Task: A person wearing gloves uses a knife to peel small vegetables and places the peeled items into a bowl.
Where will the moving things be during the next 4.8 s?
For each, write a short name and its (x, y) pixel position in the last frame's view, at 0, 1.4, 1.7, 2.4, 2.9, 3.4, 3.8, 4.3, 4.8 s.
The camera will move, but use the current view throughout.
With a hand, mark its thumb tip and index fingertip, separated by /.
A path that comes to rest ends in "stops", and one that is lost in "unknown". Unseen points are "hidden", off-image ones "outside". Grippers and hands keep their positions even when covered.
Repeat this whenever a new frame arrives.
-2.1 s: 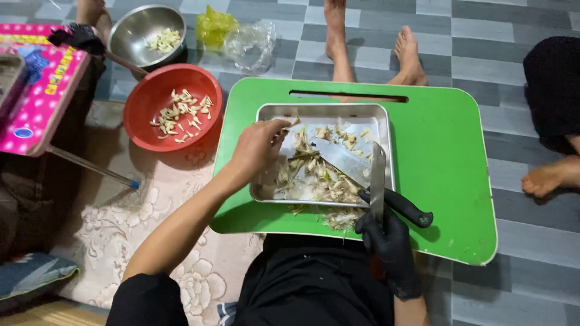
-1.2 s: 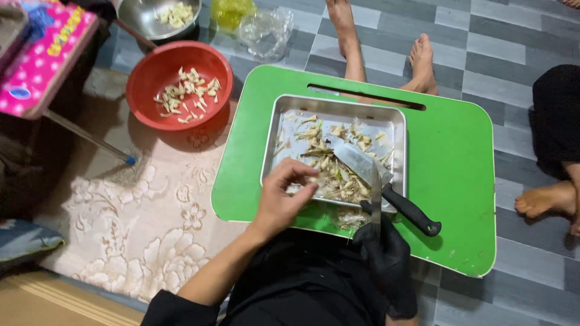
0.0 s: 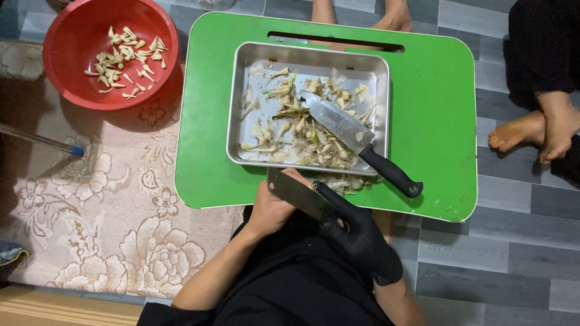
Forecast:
cleaver with reddish wooden handle: (308, 201) (354, 167) (303, 214) (305, 203) (305, 172) (306, 151) (309, 165) (340, 185) (293, 206)
plump white shallot bulb: hidden (314, 193) (309, 195) (309, 190) hidden hidden hidden (299, 190) (301, 190)
left hand: (309, 196)/(312, 188) (320, 196)/(314, 188) (318, 203)/(309, 191) (313, 197)/(305, 192) (306, 176)/(293, 178) (311, 170)/(303, 165) (312, 183)/(306, 179) (316, 196)/(303, 188) (298, 199)/(300, 191)
right hand: (325, 226)/(323, 189) (359, 192)/(347, 182) (324, 230)/(326, 192) (321, 221)/(316, 191) unknown

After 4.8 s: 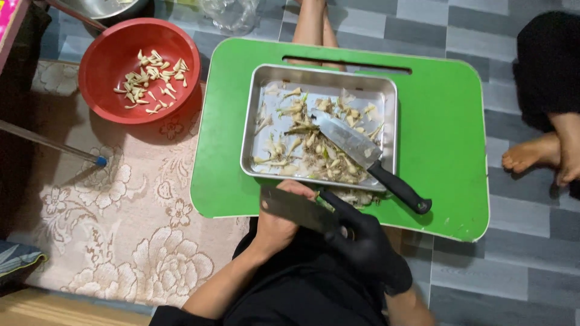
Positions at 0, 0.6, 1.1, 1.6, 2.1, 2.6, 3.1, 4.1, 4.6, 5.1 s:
cleaver with reddish wooden handle: (305, 212) (302, 204) (293, 203) (330, 159) (301, 214) (299, 208) (299, 205) (317, 192) (309, 197) (310, 197)
left hand: (310, 205)/(313, 198) (318, 199)/(314, 200) (315, 199)/(313, 206) (308, 196)/(310, 192) (307, 197)/(307, 183) (306, 205)/(305, 180) (306, 201)/(305, 185) (314, 201)/(313, 192) (306, 198)/(310, 194) (310, 202)/(308, 190)
right hand: (330, 236)/(326, 197) (322, 226)/(322, 196) (313, 220)/(317, 199) (339, 193)/(350, 186) (319, 236)/(320, 199) (319, 233)/(320, 202) (318, 229)/(318, 200) (333, 215)/(324, 199) (331, 226)/(321, 203) (328, 222)/(318, 203)

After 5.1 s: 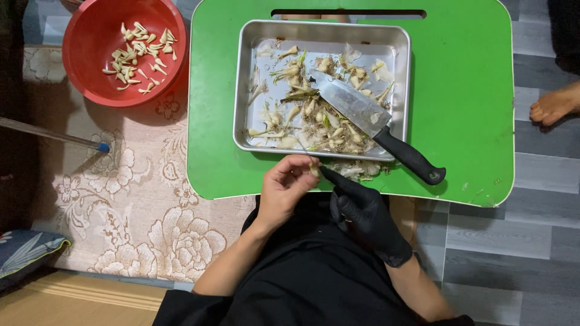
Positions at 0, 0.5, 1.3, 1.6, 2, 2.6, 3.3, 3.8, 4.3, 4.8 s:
cleaver with reddish wooden handle: (317, 170) (336, 164) (342, 160) (310, 183) (309, 186) (311, 178) (312, 174) (328, 170) (331, 172) (307, 184)
left hand: (316, 175)/(314, 163) (312, 176)/(314, 166) (314, 178)/(310, 164) (310, 178)/(317, 162) (312, 182)/(317, 165) (320, 182)/(313, 177) (317, 178)/(312, 173) (307, 173)/(312, 158) (312, 178)/(313, 166) (315, 186)/(310, 172)
right hand: (338, 196)/(327, 176) (353, 192)/(341, 168) (356, 190)/(342, 169) (333, 211)/(328, 175) (335, 214)/(324, 178) (338, 202)/(323, 182) (335, 200)/(322, 182) (349, 194)/(328, 176) (349, 197)/(330, 178) (335, 207)/(322, 179)

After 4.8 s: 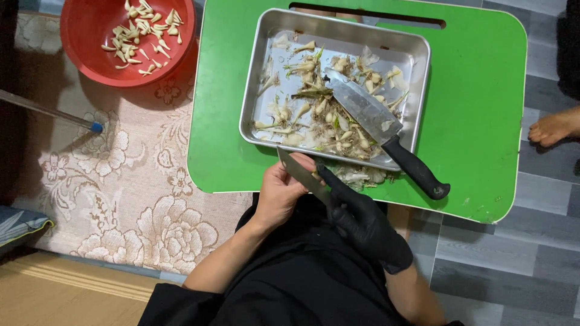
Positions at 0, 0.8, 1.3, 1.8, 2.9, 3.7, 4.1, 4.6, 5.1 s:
cleaver with reddish wooden handle: (309, 181) (353, 164) (311, 178) (316, 172) (336, 170) (350, 171) (319, 184) (318, 178) (322, 175)
plump white shallot bulb: (317, 174) (316, 169) (319, 167) (319, 164) (326, 165) (323, 175) (325, 173) hidden hidden
left hand: (319, 184)/(314, 169) (312, 171)/(309, 164) (315, 181)/(306, 174) (320, 182)/(309, 173) (312, 171)/(320, 157) (323, 180)/(323, 172) (324, 182)/(321, 178) stops
right hand: (336, 207)/(324, 177) (362, 191)/(348, 163) (324, 205)/(325, 178) (328, 203)/(325, 177) (352, 198)/(345, 167) (361, 195)/(343, 169) (341, 209)/(336, 173) (333, 203)/(329, 174) (343, 202)/(339, 177)

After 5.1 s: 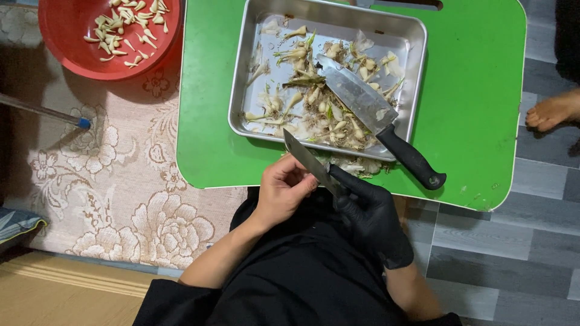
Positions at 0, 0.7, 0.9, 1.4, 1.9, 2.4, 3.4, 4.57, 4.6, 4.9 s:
cleaver with reddish wooden handle: (315, 168) (367, 151) (405, 158) (446, 154) (374, 179) (428, 135) (434, 107) (305, 156) stops
plump white shallot bulb: hidden (317, 166) (311, 161) (312, 178) hidden hidden hidden hidden hidden hidden
left hand: (321, 176)/(315, 175) (318, 170)/(319, 152) (305, 160)/(318, 150) (311, 186)/(317, 170) (78, 6)/outside (295, 92)/(288, 86) (317, 166)/(318, 160) (327, 171)/(323, 166) stops
right hand: (338, 196)/(333, 170) (364, 181)/(352, 201) (372, 174)/(375, 190) (402, 182)/(402, 193) (324, 239)/(327, 241) (379, 194)/(376, 209) (407, 157)/(373, 172) (337, 193)/(338, 158) (337, 192)/(339, 158) (332, 189)/(336, 153)

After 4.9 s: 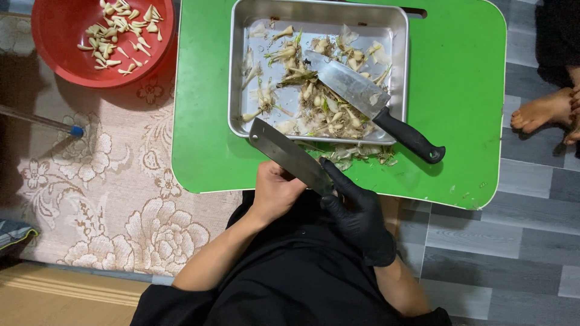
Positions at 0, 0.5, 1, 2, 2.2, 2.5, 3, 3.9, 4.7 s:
cleaver with reddish wooden handle: (295, 160) (301, 147) (313, 134) (305, 144) (307, 141) (311, 143) (308, 145) (323, 106) (330, 159)
slender white shallot bulb: hidden hidden hidden (291, 153) (299, 155) (303, 156) (321, 148) hidden (319, 148)
left hand: (318, 176)/(314, 170) (313, 168)/(318, 162) (321, 168)/(320, 170) (293, 161)/(284, 152) (304, 161)/(296, 149) (313, 158)/(310, 154) (313, 157)/(314, 151) (324, 158)/(325, 158) (319, 160)/(321, 145)
right hand: (323, 194)/(324, 160) (327, 188)/(331, 155) (333, 178)/(331, 154) (316, 198)/(319, 153) (319, 195)/(320, 154) (326, 192)/(326, 151) (332, 187)/(332, 147) (342, 162)/(353, 140) (332, 198)/(335, 147)

